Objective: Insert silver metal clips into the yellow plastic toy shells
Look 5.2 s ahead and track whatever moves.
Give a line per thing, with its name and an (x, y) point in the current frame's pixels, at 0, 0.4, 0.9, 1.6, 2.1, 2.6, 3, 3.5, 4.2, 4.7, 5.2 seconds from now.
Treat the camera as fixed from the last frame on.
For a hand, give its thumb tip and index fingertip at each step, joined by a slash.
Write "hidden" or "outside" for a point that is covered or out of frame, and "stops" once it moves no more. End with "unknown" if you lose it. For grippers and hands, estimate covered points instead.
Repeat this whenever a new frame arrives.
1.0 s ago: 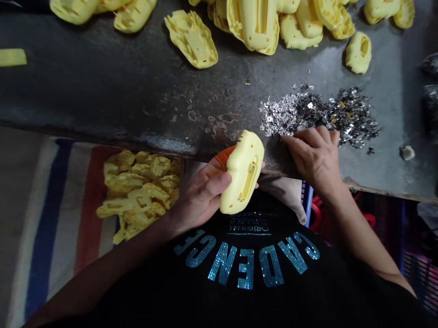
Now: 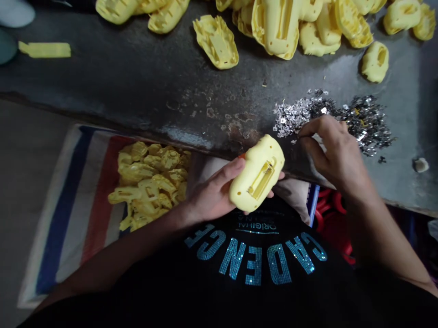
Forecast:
yellow plastic toy shell: (257, 173) (278, 193) (286, 204) (280, 198) (281, 208) (289, 210) (277, 203) (185, 174) hidden hidden hidden
yellow plastic toy shell: (281, 23) (281, 23) (281, 23) (281, 23) (281, 23) (281, 23) (281, 23) (281, 23) (287, 53) (261, 203) (277, 183)
small silver metal clip: (298, 136) (296, 179) (300, 191) (298, 185) hidden hidden hidden hidden hidden hidden hidden
left hand: (244, 158)/(277, 159) (272, 169)/(300, 175) (288, 188)/(307, 184) (276, 178)/(298, 178) (286, 201)/(299, 173) (296, 219)/(297, 175) (275, 216)/(278, 186) (173, 184)/(173, 170) (214, 163)/(219, 143) (263, 163)/(285, 188) (279, 166)/(297, 171)
right hand: (300, 137)/(296, 141) (295, 181)/(296, 180) (303, 191)/(310, 181) (302, 188)/(310, 186) (286, 203)/(300, 185) (293, 206)/(297, 173) (287, 193)/(301, 168) (248, 92)/(252, 57) (296, 55)/(298, 40) (279, 189)/(263, 179) (340, 161)/(331, 158)

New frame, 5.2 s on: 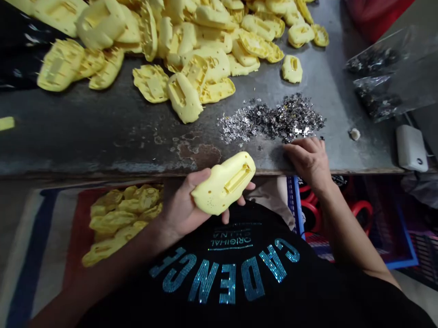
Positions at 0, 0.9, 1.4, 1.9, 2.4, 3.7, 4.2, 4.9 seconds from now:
yellow plastic toy shell: (224, 184) (232, 186) (235, 194) (236, 196) (239, 195) (203, 167) (208, 167) (231, 171)
small silver metal clip: hidden (288, 152) (259, 169) (258, 172) (260, 170) hidden hidden hidden
left hand: (212, 168)/(245, 169) (218, 176)/(247, 165) (218, 180)/(251, 177) (221, 184)/(252, 174) (220, 177)/(256, 165) (205, 202)/(200, 151) (191, 172)/(213, 151) (209, 169)/(235, 156)
right hand: (290, 151)/(283, 151) (290, 156)/(291, 156) (265, 175)/(259, 176) (264, 178)/(256, 177) (269, 173)/(255, 172) (261, 153)/(254, 154) (285, 161)/(281, 161) (303, 163)/(299, 165)

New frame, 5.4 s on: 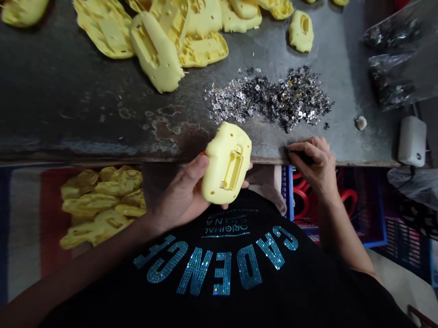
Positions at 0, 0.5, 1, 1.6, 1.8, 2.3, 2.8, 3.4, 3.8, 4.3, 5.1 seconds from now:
yellow plastic toy shell: (227, 164) (234, 180) (235, 182) (234, 183) (234, 183) (233, 183) (235, 181) (235, 190) (239, 195) (230, 193) (175, 160)
small silver metal clip: (286, 149) (253, 169) (243, 172) (241, 174) (241, 174) (238, 174) (247, 173) (249, 176) hidden hidden hidden
left hand: (203, 153)/(238, 147) (216, 162)/(251, 165) (214, 164)/(252, 160) (215, 164)/(256, 163) (216, 162)/(255, 163) (216, 162)/(254, 162) (217, 162)/(257, 165) (214, 179)/(256, 169) (231, 209)/(242, 170) (223, 228)/(235, 183) (149, 165)/(180, 135)
right hand: (289, 152)/(286, 150) (261, 172)/(253, 172) (251, 176)/(240, 178) (248, 179)/(234, 181) (247, 180)/(235, 183) (248, 180)/(232, 182) (261, 179)/(240, 178) (260, 189)/(243, 195) (247, 194)/(241, 157) (239, 182)/(234, 158) (241, 133)/(245, 143)

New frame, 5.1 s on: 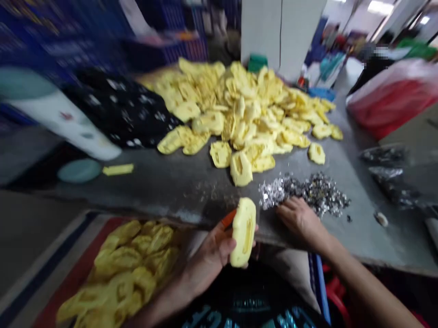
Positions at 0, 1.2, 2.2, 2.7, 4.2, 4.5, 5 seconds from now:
yellow plastic toy shell: (243, 232) (252, 237) (264, 242) (273, 257) (277, 262) (272, 263) (218, 249)
left hand: (236, 237)/(244, 212) (249, 252)/(254, 218) (259, 250)/(267, 225) (264, 248)/(284, 239) (275, 266)/(280, 235) (273, 277)/(276, 248) (205, 263)/(214, 251)
right hand: (279, 211)/(281, 220) (284, 215)/(280, 217) (297, 240)/(298, 244) (291, 246)/(293, 246) (283, 257)/(278, 227) (276, 256)/(273, 227) (232, 232)/(228, 210)

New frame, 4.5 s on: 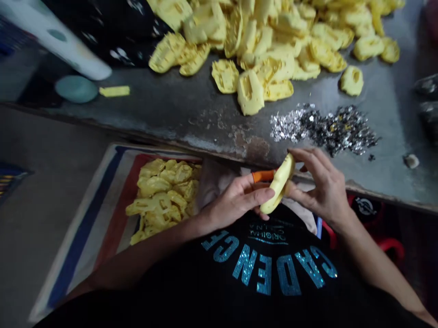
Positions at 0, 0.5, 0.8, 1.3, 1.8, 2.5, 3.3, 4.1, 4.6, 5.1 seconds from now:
yellow plastic toy shell: (278, 184) (225, 171) hidden hidden hidden hidden hidden hidden hidden hidden
yellow plastic toy shell: (250, 92) (250, 92) (248, 93) (256, 144) (298, 171) (277, 175) (276, 180) (282, 182) (286, 188) (284, 191)
small silver metal clip: hidden hidden hidden hidden hidden hidden (337, 165) (334, 167) (315, 172) (305, 175)
left hand: (279, 190)/(284, 176) (212, 179)/(221, 174) unknown
right hand: (282, 181)/(283, 152) (238, 157)/(233, 134) (248, 106)/(269, 97) (280, 155)/(286, 149) (317, 186)/(316, 186) (329, 166)/(326, 164) (341, 166)/(335, 164) (337, 170)/(333, 165) (318, 176)/(318, 175) (307, 182)/(300, 180)

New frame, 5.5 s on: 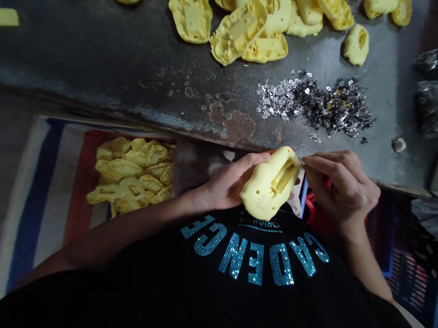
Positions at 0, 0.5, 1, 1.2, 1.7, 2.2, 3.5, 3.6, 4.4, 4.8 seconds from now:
yellow plastic toy shell: (271, 183) (269, 183) (269, 184) (273, 186) (270, 190) (271, 191) (228, 114) (224, 107) (269, 151) (272, 166)
small silver metal clip: (301, 163) (297, 160) (294, 167) (292, 170) hidden hidden hidden hidden hidden hidden
small silver metal clip: hidden hidden hidden hidden hidden hidden hidden hidden (301, 150) (296, 160)
left hand: (278, 152)/(291, 160) (275, 151)/(292, 155) (273, 156)/(288, 152) (277, 171)/(283, 152) (274, 169)/(286, 151) (275, 170)/(282, 153) unknown
right hand: (304, 168)/(296, 162) (304, 164)/(291, 156) (296, 168)/(295, 155) (289, 176)/(291, 158) (291, 175)/(294, 159) (288, 178)/(288, 162) (285, 130)/(283, 130) (300, 119)/(298, 119) (298, 152)/(300, 151) (295, 165)/(300, 164)

